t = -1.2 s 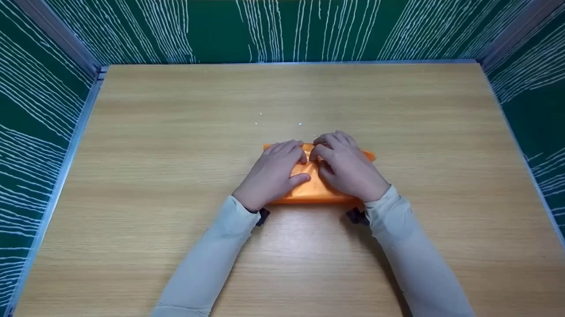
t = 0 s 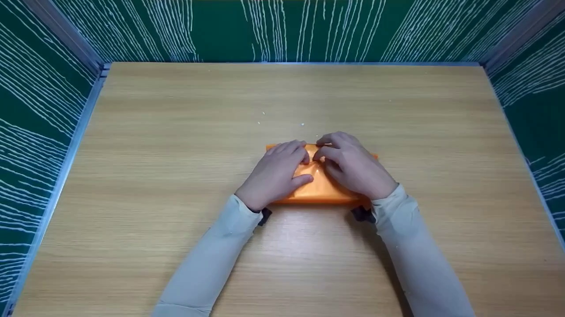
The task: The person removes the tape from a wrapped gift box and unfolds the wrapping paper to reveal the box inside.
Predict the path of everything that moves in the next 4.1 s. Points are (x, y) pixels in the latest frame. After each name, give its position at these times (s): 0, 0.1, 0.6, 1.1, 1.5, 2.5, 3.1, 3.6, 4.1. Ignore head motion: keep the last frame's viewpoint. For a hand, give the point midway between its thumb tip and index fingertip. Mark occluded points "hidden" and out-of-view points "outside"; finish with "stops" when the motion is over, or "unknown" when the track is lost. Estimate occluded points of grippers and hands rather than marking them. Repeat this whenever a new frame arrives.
right hand: (330, 160) (331, 160) (328, 156) (333, 156) (330, 154) (332, 147) (334, 150) stops

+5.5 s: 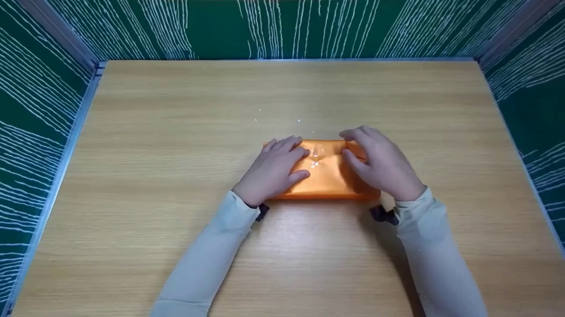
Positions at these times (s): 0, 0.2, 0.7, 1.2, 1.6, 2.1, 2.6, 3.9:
orange wrapping paper with pale yellow backing: (319, 171) (319, 171) (322, 170) (321, 175) (320, 188) (319, 199) (320, 188) (316, 178)
left hand: (320, 162) (321, 162) (320, 161) (310, 165) (281, 201) (294, 175) (297, 132) (295, 191)
right hand: (351, 145) (357, 156) (351, 164) (354, 166) (368, 188) (358, 162) (368, 156) (366, 191)

